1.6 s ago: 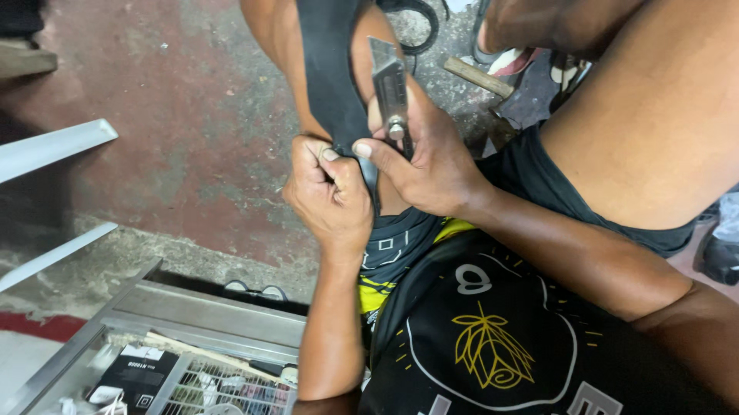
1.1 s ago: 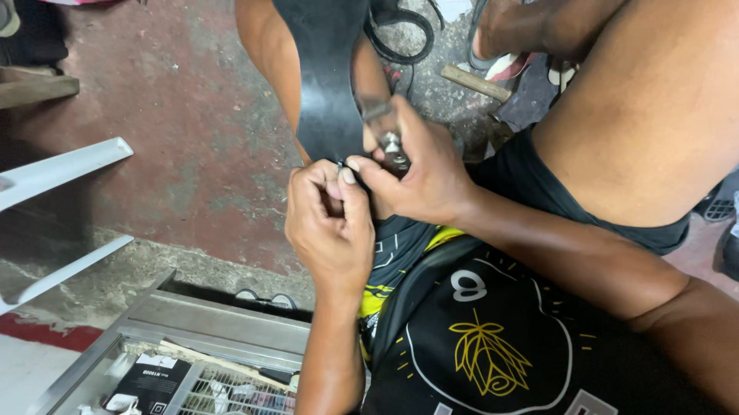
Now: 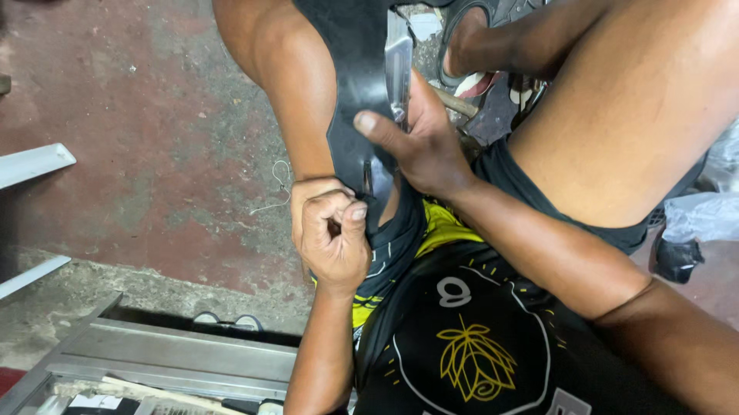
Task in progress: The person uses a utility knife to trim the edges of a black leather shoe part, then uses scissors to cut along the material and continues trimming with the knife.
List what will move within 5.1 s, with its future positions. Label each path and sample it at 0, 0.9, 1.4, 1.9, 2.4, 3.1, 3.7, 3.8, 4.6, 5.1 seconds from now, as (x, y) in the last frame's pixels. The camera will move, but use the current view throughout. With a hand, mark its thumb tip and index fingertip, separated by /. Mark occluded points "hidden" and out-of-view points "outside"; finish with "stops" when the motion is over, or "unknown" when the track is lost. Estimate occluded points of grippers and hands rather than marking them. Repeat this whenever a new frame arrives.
metal utility knife: (398, 71) (434, 37) outside outside (577, 34) (593, 50) (587, 70) (589, 62) (565, 81) (615, 47)
black leather shoe piece: (356, 86) (388, 76) (428, 36) (433, 49) (488, 20) (482, 52) (467, 40) (470, 40) (453, 30) (465, 43)
left hand: (359, 199)/(347, 203) (381, 168)/(370, 129) (395, 153)/(393, 113) (410, 143)/(399, 92) (461, 108)/(446, 53) (476, 77)/(484, 91) (462, 71)/(475, 76) (459, 71)/(473, 76) (444, 64)/(463, 66) (452, 83)/(466, 78)
right hand: (359, 117)/(361, 70) (405, 72)/(403, 36) (458, 29)/(453, 0) (477, 6)/(466, 20) (509, 92)/(544, 44) (537, 101)/(543, 73) (543, 104)/(537, 89) (542, 103)/(535, 95) (530, 115)/(519, 102) (569, 82)/(565, 60)

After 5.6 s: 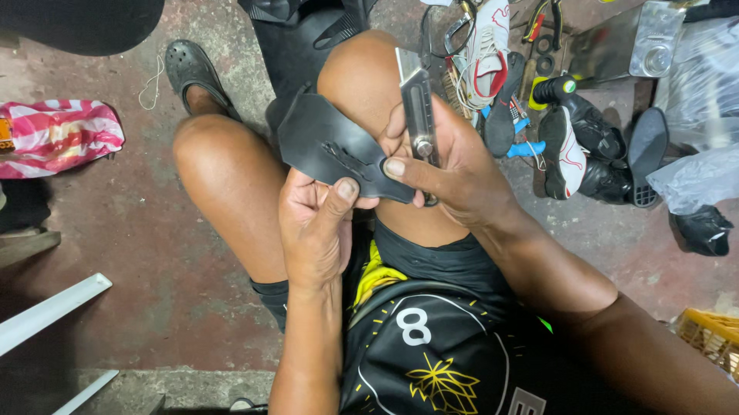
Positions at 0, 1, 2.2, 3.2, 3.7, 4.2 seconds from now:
metal utility knife: (418, 115) (445, 115) (461, 123) (432, 155) stops
black leather shoe piece: (323, 138) (337, 107) (332, 96) (338, 91) (369, 112) (364, 113)
left hand: (349, 181)/(342, 152) (375, 168)/(345, 135) (396, 172)/(390, 158) (401, 169)/(394, 162) (394, 183)/(401, 107) (390, 174)/(389, 102)
right hand: (390, 168)/(394, 130) (407, 151)/(424, 122) (434, 144)/(442, 124) (454, 178)/(459, 166) (448, 173)/(448, 153) (457, 170)/(447, 148)

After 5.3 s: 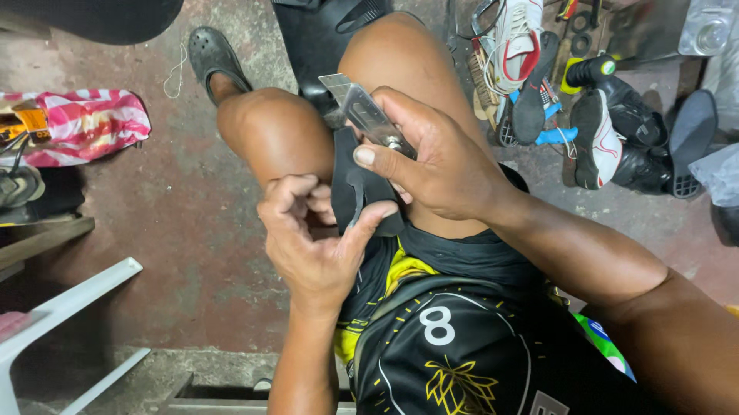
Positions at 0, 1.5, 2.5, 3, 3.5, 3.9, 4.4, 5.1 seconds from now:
metal utility knife: (372, 120) (443, 197) (447, 185) (453, 175) (447, 177) (522, 153) (470, 135) (470, 195)
black leather shoe piece: (356, 190) (384, 221) (400, 216) (400, 214) (397, 216) (422, 214) (412, 203) (416, 211)
left hand: (388, 206)/(305, 176) (382, 176)/(370, 174) (441, 169)/(426, 160) (443, 164)/(431, 158) (435, 161)/(424, 159) (433, 181)/(414, 173) (389, 182)/(390, 176) (424, 159)/(416, 159)
right hand: (357, 159)/(352, 140) (509, 200)/(462, 177) (506, 192)/(476, 167) (515, 174)/(487, 159) (502, 173)/(477, 162) (505, 176)/(505, 162) (442, 185)/(460, 144) (520, 202)/(488, 180)

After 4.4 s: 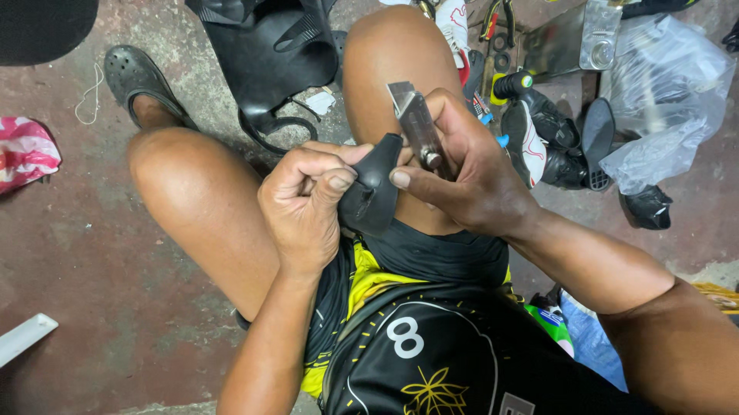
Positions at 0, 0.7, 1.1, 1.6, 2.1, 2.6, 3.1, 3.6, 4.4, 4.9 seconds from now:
metal utility knife: (419, 131) (422, 188) (402, 185) (406, 180) (407, 177) (426, 163) (420, 187) (409, 183) (412, 187) (476, 155)
black leather shoe piece: (369, 196) (373, 205) (377, 209) (378, 206) (377, 205) (386, 194) (386, 203) (385, 207) (382, 206) (376, 190)
left hand: (347, 174)/(348, 171) (378, 155)/(371, 155) (394, 156)/(381, 154) (398, 154)/(379, 157) (388, 148)/(374, 150) (387, 159)/(370, 159) (398, 159)/(380, 158) (406, 161)/(385, 160) (393, 158)/(375, 161) (367, 157)/(354, 161)
right hand: (397, 179)/(411, 140) (466, 192)/(437, 173) (462, 193)/(418, 167) (468, 183)/(429, 173) (469, 176)/(426, 167) (453, 176)/(444, 155) (471, 194)/(434, 170) (456, 210)/(433, 175) (465, 189)/(439, 176) (451, 188)/(453, 158)

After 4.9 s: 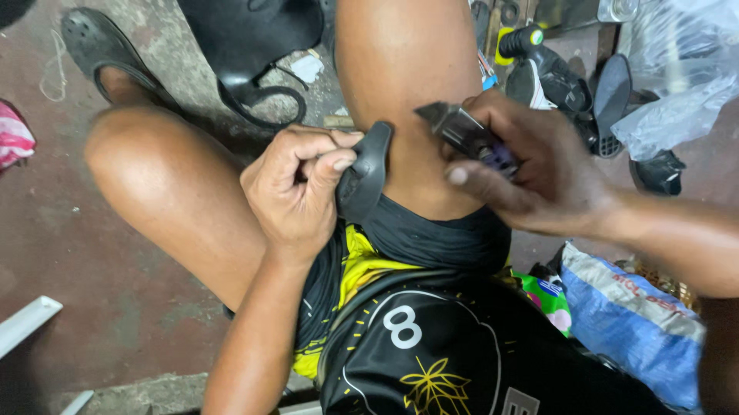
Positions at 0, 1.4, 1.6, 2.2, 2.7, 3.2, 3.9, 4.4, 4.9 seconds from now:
metal utility knife: (471, 138) (290, 168) (321, 220) (347, 188) (331, 156) (320, 145) (307, 137) (284, 183) (301, 179)
black leather shoe piece: (363, 182) (277, 240) (272, 227) (281, 224) (288, 205) (294, 206) (293, 198) (309, 229) (323, 213)
left hand: (350, 147)/(337, 150) (245, 236)/(242, 243) (232, 229)/(243, 238) (261, 240)/(253, 243) (277, 212)/(279, 202) (271, 199)/(281, 195) (259, 197)/(272, 195) (288, 236)/(290, 231) (281, 225)/(272, 223)
right hand: (445, 176)/(446, 143) (283, 207)/(287, 176) (329, 239)/(324, 218) (316, 220)/(318, 170) (303, 195)/(307, 168) (297, 189)/(304, 163) (295, 179)/(295, 154) (310, 214)/(304, 193) (309, 206)/(312, 188)

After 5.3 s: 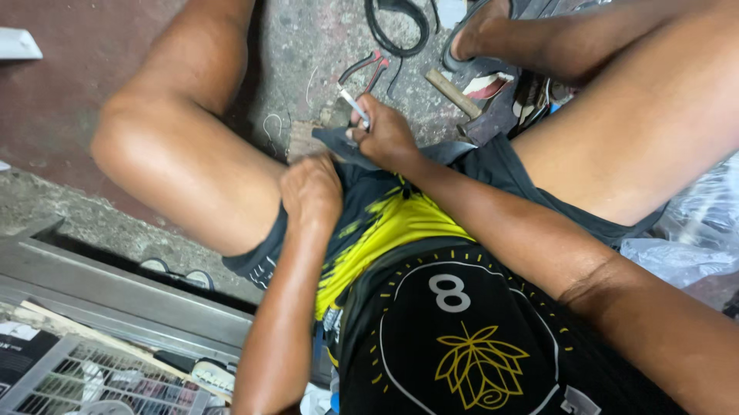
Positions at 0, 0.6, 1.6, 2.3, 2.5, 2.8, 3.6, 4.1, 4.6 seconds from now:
metal utility knife: (356, 107) (362, 97) (366, 144) (362, 141) (365, 142) (365, 144) (365, 144) (364, 142) (377, 123)
black leather shoe piece: (352, 148) (366, 147) (366, 138) (390, 136) (394, 136) (396, 137) (399, 138) (400, 138) (363, 139)
left hand: (324, 154)/(324, 159) (357, 143)/(317, 144) (358, 159)/(328, 152) (352, 147)/(336, 159) (350, 144)/(335, 156) (355, 145)/(333, 149) (351, 141)/(338, 145) (349, 137)/(338, 144) (347, 136)/(333, 144)
right hand: (351, 134)/(360, 119) (353, 128)/(363, 115) (376, 156)/(378, 144) (374, 154)/(376, 144) (374, 155)/(376, 146) (374, 156)/(376, 146) (375, 156)/(377, 146) (382, 163)/(380, 151) (376, 146)/(383, 128)

